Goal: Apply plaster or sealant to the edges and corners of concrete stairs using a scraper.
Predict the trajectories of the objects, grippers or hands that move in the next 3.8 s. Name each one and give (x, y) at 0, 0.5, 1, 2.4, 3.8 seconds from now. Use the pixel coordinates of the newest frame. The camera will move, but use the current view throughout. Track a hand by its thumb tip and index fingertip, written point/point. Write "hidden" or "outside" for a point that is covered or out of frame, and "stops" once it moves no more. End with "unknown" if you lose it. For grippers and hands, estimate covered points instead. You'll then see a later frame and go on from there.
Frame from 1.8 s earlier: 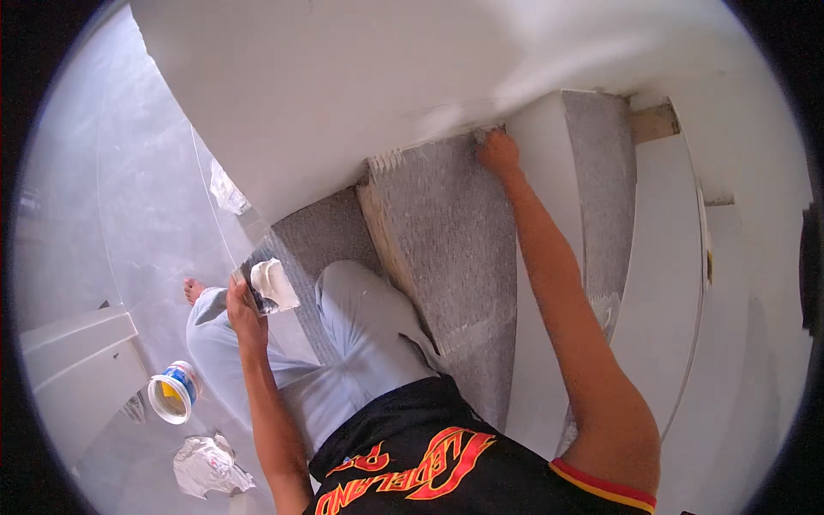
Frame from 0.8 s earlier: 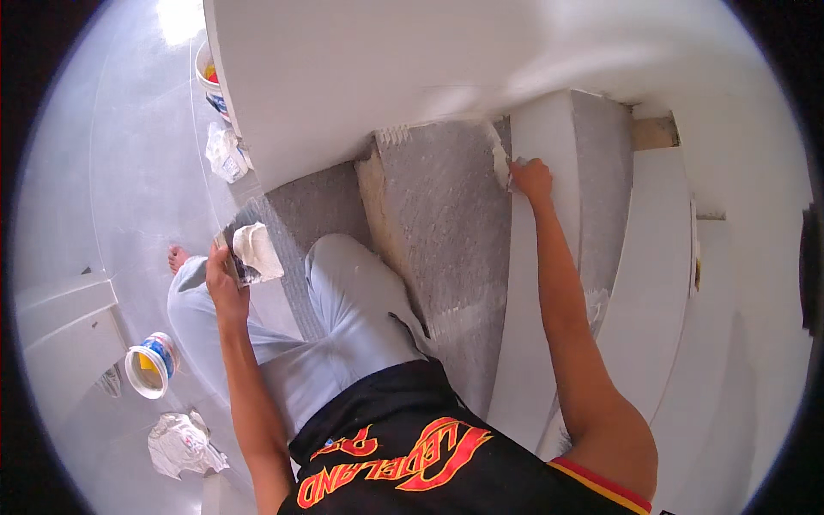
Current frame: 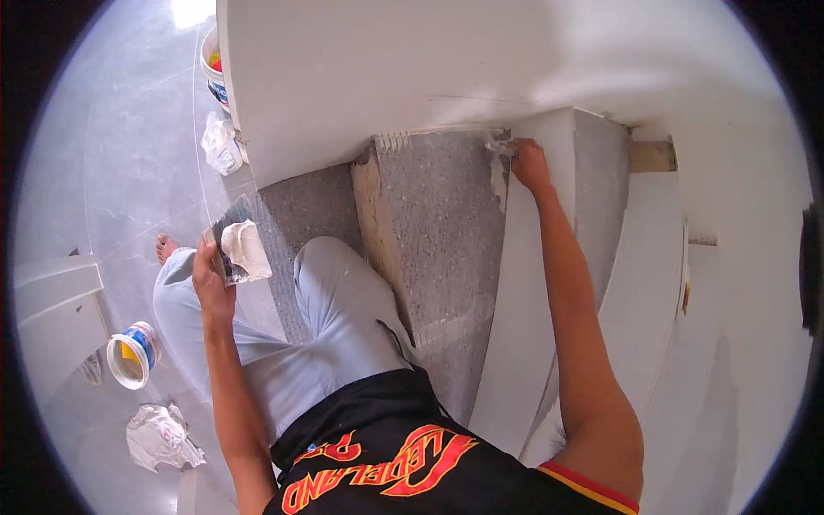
wide metal scraper with plaster: (239, 251) (232, 255) (235, 246) (231, 244) (336, 253)
small metal putty knife: (503, 148) (492, 155) (493, 205) (498, 190) (665, 239)
left hand: (210, 240)/(221, 219) (206, 246)/(214, 226) (204, 238)/(215, 218) (201, 238)/(208, 225) (315, 244)/(320, 229)
right hand: (513, 154)/(513, 142) (510, 162)/(502, 151) (503, 215)/(506, 204) (511, 199)/(510, 192) (656, 250)/(665, 248)

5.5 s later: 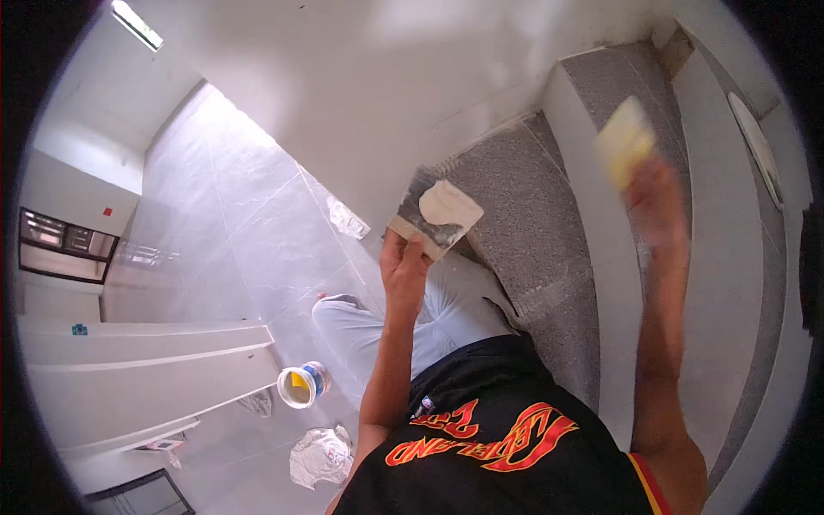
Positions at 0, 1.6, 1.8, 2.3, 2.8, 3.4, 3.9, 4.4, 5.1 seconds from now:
wide metal scraper with plaster: (436, 214) (419, 232) (412, 239) (409, 245) (407, 245) (406, 247) (407, 246) (454, 247) (445, 246)
yellow plastic spreader: (626, 144) (556, 154) (569, 149) (561, 147) (566, 144) (553, 120) (561, 147) (531, 207) (497, 227)
left hand: (414, 232)/(410, 209) (400, 236)/(404, 230) (387, 240)/(395, 231) (388, 247)/(397, 239) (382, 249)/(391, 239) (384, 252)/(391, 240) (384, 250)/(394, 240) (428, 249)/(434, 240) (422, 241)/(431, 241)
right hand: (650, 159)/(639, 155) (564, 163)/(561, 155) (566, 143)/(574, 145) (553, 137)/(560, 134) (560, 134)/(569, 128) (558, 125)/(563, 125) (570, 148)/(566, 142) (540, 218)/(537, 210) (524, 221)/(495, 219)

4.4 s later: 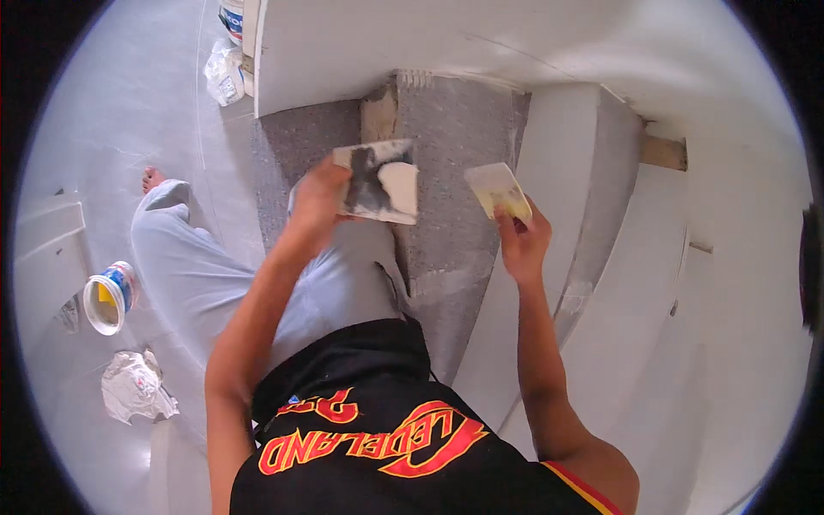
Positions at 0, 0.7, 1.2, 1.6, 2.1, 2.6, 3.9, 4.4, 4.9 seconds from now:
wide metal scraper with plaster: (377, 182) (370, 178) (314, 154) (315, 157) (326, 163) (321, 159) (365, 174) (452, 178) (380, 152)
yellow plastic spreader: (498, 192) (452, 193) (540, 112) (535, 110) (528, 107) (536, 103) (523, 186) (513, 222) (701, 280)
left hand: (342, 168)/(351, 157) (344, 156)/(352, 159) (279, 143)/(293, 135) (283, 142)/(300, 131) (295, 146)/(313, 136) (288, 143)/(307, 133) (329, 165)/(333, 147) (425, 198)/(423, 173) (366, 143)/(378, 128)
right hand: (502, 210)/(502, 199) (487, 204)/(461, 185) (539, 99)/(551, 106) (513, 91)/(523, 91) (527, 113)/(538, 114) (549, 109)/(549, 105) (529, 193)/(531, 185) (514, 239)/(515, 212) (686, 272)/(690, 279)

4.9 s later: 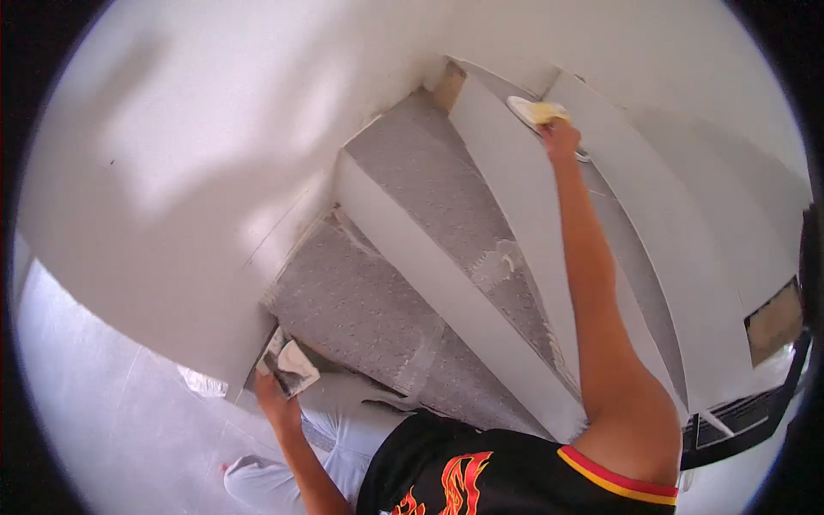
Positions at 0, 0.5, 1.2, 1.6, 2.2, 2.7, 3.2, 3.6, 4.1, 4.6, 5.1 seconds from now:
wide metal scraper with plaster: (288, 363) (295, 379) (304, 376) (282, 376) (277, 395) (278, 398) (276, 401) (283, 393) (313, 378) (309, 375) (293, 389)
yellow plastic spreader: (547, 113) (545, 135) (554, 140) stops
left hand: (277, 368)/(275, 354) (281, 384)/(277, 368) (280, 378)/(286, 356) (262, 382)/(265, 363) (260, 398)/(263, 378) (261, 401)/(263, 381) (260, 403)/(262, 385) (264, 396)/(269, 376) (295, 380)/(303, 368) (287, 376)/(296, 360) (272, 392)/(278, 374)
right hand: (540, 124)/(551, 121) (548, 141)/(560, 133) (344, 354)/(318, 338) (344, 290)/(331, 271) (345, 231)/(338, 215) (345, 234)/(344, 230) (347, 236)/(346, 227) (370, 278)/(360, 267) (358, 382)/(314, 351) (360, 359)/(334, 346) (358, 274)/(353, 256)

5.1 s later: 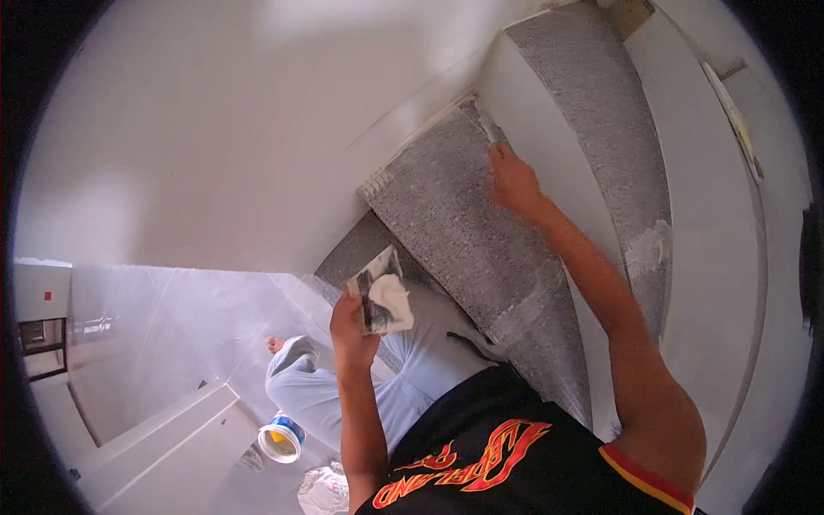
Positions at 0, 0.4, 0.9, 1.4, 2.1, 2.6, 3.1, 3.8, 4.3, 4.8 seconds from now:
wide metal scraper with plaster: (381, 295) (371, 313) (371, 316) (365, 320) (383, 304) (396, 298) (405, 301) (389, 306) (360, 318) (363, 317)
left hand: (355, 295)/(368, 272) (347, 315)/(358, 290) (348, 316)/(358, 292) (343, 321)/(355, 297) (358, 306)/(368, 283) (367, 302)/(382, 278) (373, 299)/(387, 276) (366, 304)/(376, 289) (336, 316)/(348, 296) (340, 314)/(351, 294)
right hand: (495, 176)/(494, 153) (496, 146)/(496, 136) (481, 123)/(479, 109) (477, 110)/(475, 98) (467, 221)/(455, 175) (479, 302)/(439, 282) (472, 307)/(451, 289) (468, 293)/(450, 282) (486, 124)/(477, 96) (485, 124)/(481, 106)

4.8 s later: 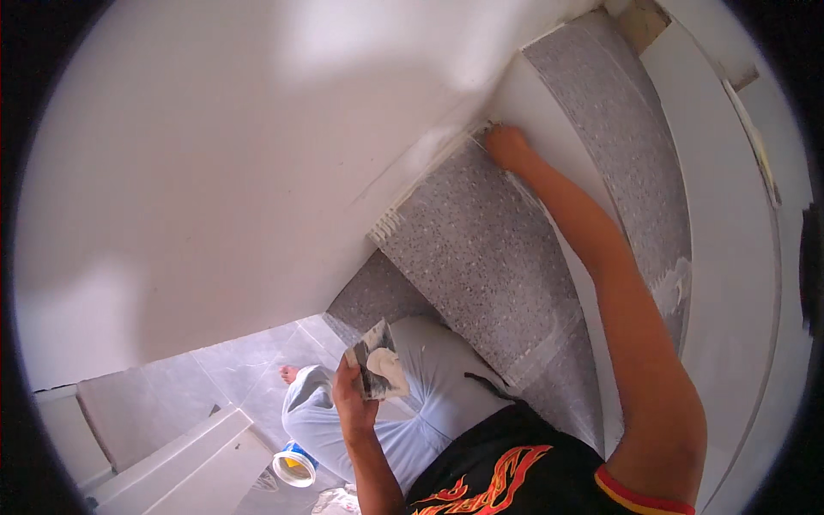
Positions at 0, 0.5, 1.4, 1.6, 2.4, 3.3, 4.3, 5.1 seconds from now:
wide metal scraper with plaster: (377, 363) (372, 364) (380, 361) (385, 361) (352, 342) (341, 377) (381, 315) (420, 324)
yellow plastic spreader: (762, 164) (762, 164) (762, 164) (762, 164) (762, 164) (734, 110) (492, 318) (515, 322)
left hand: (353, 361)/(364, 340) (348, 366)/(357, 342) (353, 361)/(364, 337) (358, 362)/(371, 338) (333, 348)/(334, 322) (315, 380)/(325, 351) (358, 340)/(353, 313) (397, 353)/(402, 330)
right hand: (498, 151)/(493, 132) (503, 142)/(497, 131) (555, 267)/(549, 249) (494, 338)/(468, 293) unknown

